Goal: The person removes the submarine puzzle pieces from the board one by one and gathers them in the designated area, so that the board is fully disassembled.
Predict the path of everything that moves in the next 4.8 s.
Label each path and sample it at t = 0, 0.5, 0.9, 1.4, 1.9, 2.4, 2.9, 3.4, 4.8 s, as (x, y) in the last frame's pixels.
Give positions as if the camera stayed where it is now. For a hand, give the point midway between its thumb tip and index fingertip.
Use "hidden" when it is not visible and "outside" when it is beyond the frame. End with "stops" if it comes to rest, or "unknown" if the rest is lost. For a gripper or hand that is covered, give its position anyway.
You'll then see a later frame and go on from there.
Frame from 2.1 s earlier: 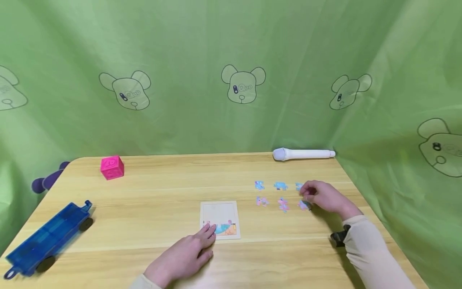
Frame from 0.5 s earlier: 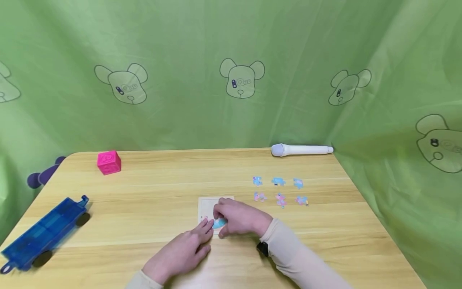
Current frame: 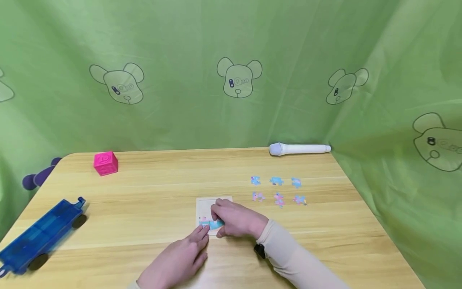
orange and blue striped corner puzzle piece: (205, 224) (205, 224) (205, 225) (205, 224) (205, 224) (217, 218) (249, 215) (259, 219) hidden
left hand: (220, 241) (217, 248) (217, 250) (217, 248) stops
right hand: (228, 227) (222, 225) (218, 223) (217, 221) (218, 215) (228, 209) (259, 208) (270, 212) (228, 225)

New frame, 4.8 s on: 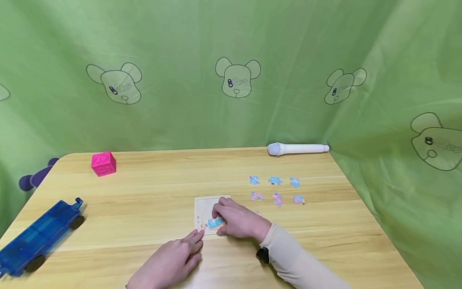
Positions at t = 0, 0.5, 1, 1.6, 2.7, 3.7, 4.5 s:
turquoise edge puzzle piece: (214, 223) (214, 223) (214, 223) (214, 224) (268, 217) (283, 217) hidden
right hand: (227, 225) (226, 226) (225, 224) (227, 218) (280, 211) (295, 211) (262, 211)

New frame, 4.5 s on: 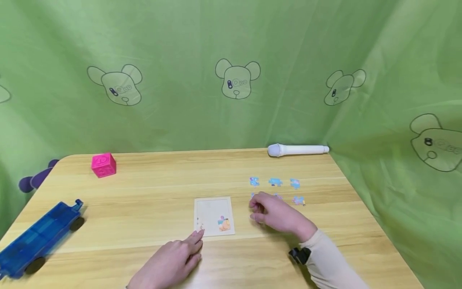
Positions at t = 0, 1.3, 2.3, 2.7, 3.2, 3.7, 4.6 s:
orange corner puzzle piece: (224, 224) (223, 225) (224, 225) (226, 224) (259, 214) (301, 219) (304, 218)
right hand: (262, 212) (235, 227) (234, 223) (237, 217) (268, 205) (308, 209) (312, 206)

